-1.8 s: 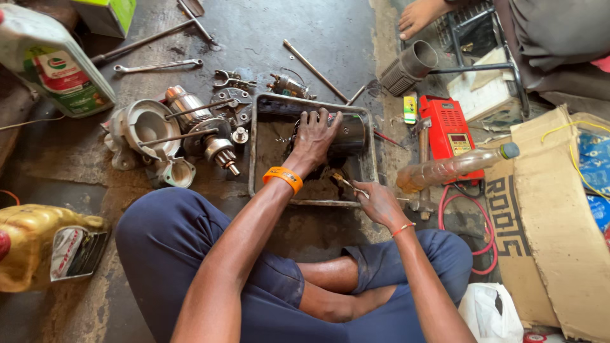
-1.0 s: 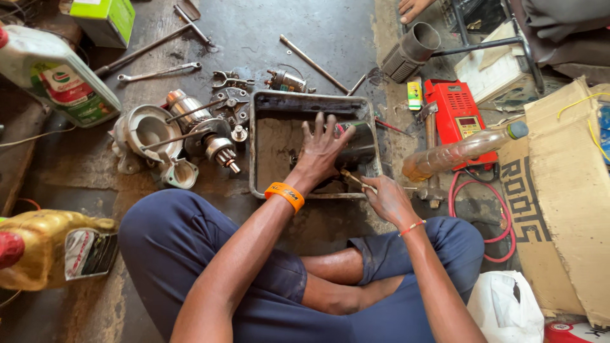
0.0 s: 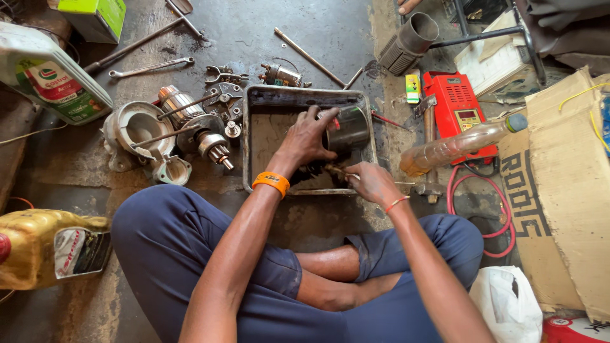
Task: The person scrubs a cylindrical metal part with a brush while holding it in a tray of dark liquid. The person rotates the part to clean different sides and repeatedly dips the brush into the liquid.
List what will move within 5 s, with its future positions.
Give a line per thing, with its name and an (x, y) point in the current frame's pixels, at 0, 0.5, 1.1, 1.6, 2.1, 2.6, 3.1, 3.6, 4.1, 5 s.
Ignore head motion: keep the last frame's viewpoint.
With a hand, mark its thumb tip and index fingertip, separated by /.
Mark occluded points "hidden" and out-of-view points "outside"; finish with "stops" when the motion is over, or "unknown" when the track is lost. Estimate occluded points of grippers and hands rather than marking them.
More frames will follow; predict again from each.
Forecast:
black cylindrical metal motor housing: (346, 130) (333, 118) (333, 120) (336, 120) (339, 122) (344, 126) (347, 131) (347, 137) (346, 134) (342, 128)
small toothbrush-style brush: (342, 172) (325, 134) (356, 122) (361, 125) (361, 131) (332, 151) (359, 180) (368, 187) (360, 182) (330, 170)
left hand: (332, 160)/(337, 109) (326, 136)/(315, 97) (328, 142)/(311, 100) (329, 146)/(317, 103) (331, 148)/(319, 104) (332, 155)/(327, 111) (338, 164)/(335, 113) (334, 173)/(339, 116) (328, 167)/(337, 112) (327, 157)/(337, 110)
right hand: (352, 179)/(349, 170) (338, 149)/(329, 134) (357, 138)/(353, 123) (362, 150)/(363, 136) (361, 147)/(358, 147) (338, 162)/(337, 142) (366, 193)/(361, 182) (376, 202)/(373, 188) (367, 191)/(364, 181) (341, 178)/(338, 172)

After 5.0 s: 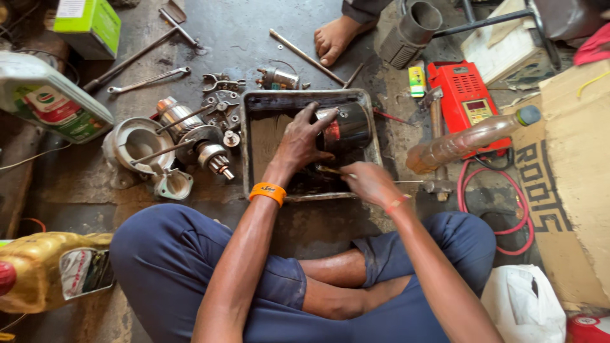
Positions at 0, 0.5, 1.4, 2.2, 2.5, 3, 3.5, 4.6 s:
black cylindrical metal motor housing: (343, 128) (341, 117) (347, 115) (343, 117) (343, 117) (345, 122) (345, 123) (337, 128)
small toothbrush-style brush: (334, 171) (343, 137) (339, 133) (378, 131) (358, 139) (338, 138) (337, 134) (359, 130)
left hand: (330, 159)/(336, 110) (332, 137)/(327, 99) (331, 146)/(326, 94) (330, 145)/(323, 94) (330, 146)/(322, 94) (328, 155)/(319, 98) (326, 159)/(320, 103) (324, 159)/(317, 108)
right hand: (345, 179)/(342, 173) (349, 151)/(347, 136) (347, 149)/(347, 133) (375, 150)/(370, 152) (357, 160)/(358, 147) (349, 156)/(347, 137) (349, 156)/(348, 139) (361, 145)/(362, 132)

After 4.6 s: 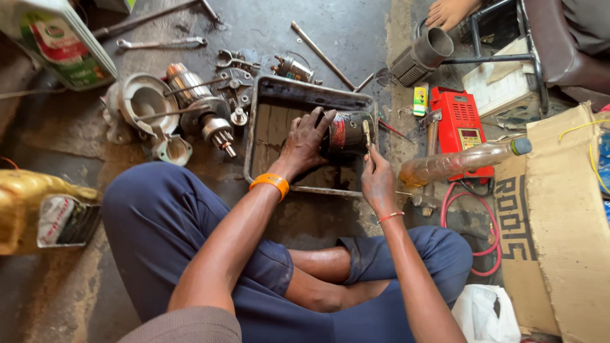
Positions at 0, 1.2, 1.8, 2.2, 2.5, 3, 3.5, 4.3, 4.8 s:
small toothbrush-style brush: (368, 139) (360, 144) (357, 137) (341, 133) (342, 132) (343, 130) (348, 179) (337, 145) (361, 144)
left hand: (327, 161)/(333, 109) (338, 161)/(340, 112) (338, 161)/(326, 108) (337, 161)/(327, 108) (334, 162)/(323, 103) (333, 161)/(325, 108) (331, 164)/(325, 109) (334, 147)/(330, 105) (335, 153)/(327, 107)
right hand: (367, 154)/(370, 142) (365, 163)/(366, 149) (361, 152)/(359, 144) (354, 149)/(348, 142) (359, 146)/(347, 127) (359, 147)/(348, 129) (361, 186)/(352, 179) (346, 164)/(343, 148) (364, 163)/(363, 139)

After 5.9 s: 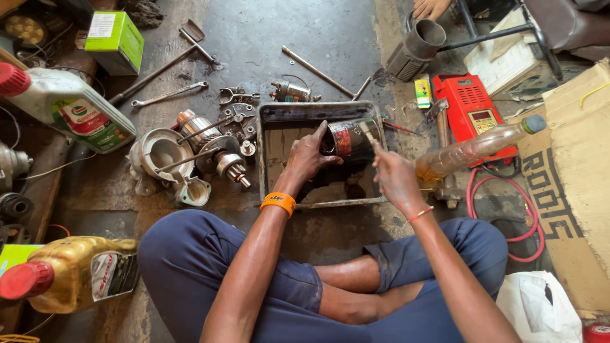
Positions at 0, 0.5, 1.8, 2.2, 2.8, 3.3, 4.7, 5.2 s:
small toothbrush-style brush: (372, 140) (370, 145) (353, 147) (348, 161) (349, 162) (364, 182) stops
left hand: (339, 163)/(322, 120) (339, 165)/(322, 120) (338, 162)/(321, 120) (335, 163)/(322, 119) (338, 164)/(322, 120) (339, 164)/(320, 119) (341, 179)/(334, 170) (353, 189)/(325, 164)
right hand: (375, 165)/(368, 147) (377, 160)/(376, 153) (358, 158)/(360, 149) (362, 170)/(358, 161) (364, 176)/(360, 166) (376, 194)/(376, 184) stops

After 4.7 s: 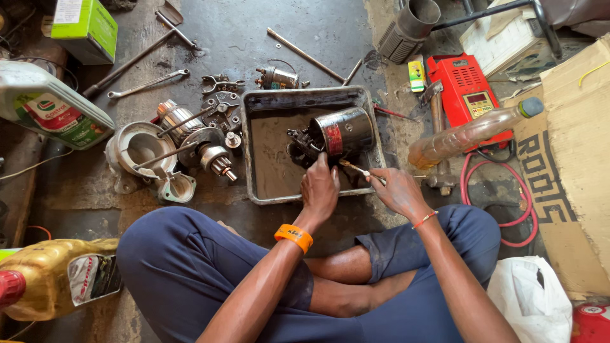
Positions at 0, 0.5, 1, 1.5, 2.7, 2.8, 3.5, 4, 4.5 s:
small toothbrush-style brush: (360, 171) (361, 174) (362, 171) (362, 169) (348, 127) (336, 141) (348, 141) (332, 139) (324, 128)
left hand: (335, 168)/(327, 159) (347, 178)/(318, 153) (331, 168)/(322, 151) (335, 155)/(333, 141) (325, 150)/(319, 126) (327, 150)/(323, 129) (327, 137)/(320, 130) (329, 152)/(324, 139) (331, 150)/(327, 136)
right hand: (371, 178)/(373, 172) (370, 179)/(372, 174) (370, 178)/(374, 174) (371, 179)/(375, 172) (349, 148)/(343, 137) (352, 155)/(344, 140) (354, 152)/(347, 138) (353, 146)/(341, 135) (343, 138)/(334, 132)

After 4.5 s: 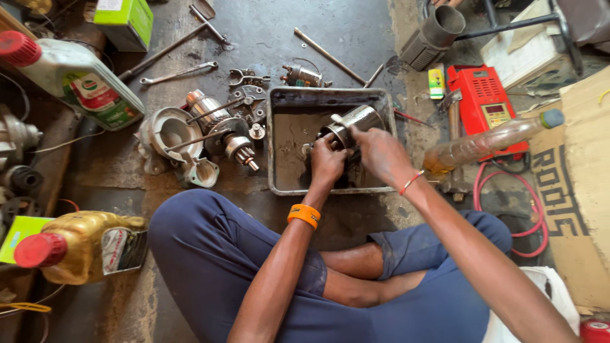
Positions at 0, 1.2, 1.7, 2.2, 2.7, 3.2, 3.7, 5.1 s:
small toothbrush-style brush: (346, 127) (340, 132) (364, 166) (372, 182) (376, 169) (362, 147) (353, 148) (360, 139)
left hand: (350, 150)/(347, 136) (330, 146)/(336, 133) (329, 143)/(331, 130) (343, 134)/(340, 133) (351, 145)/(341, 131) (349, 141)/(340, 127) (348, 147)/(342, 133) (352, 153)/(342, 135)
right hand: (364, 137)/(355, 132) (363, 151)/(348, 135) (384, 179)/(369, 163) (386, 188)/(373, 173) (380, 178)/(373, 172) (382, 166)/(377, 162) (374, 166)/(364, 149) (381, 152)/(371, 137)

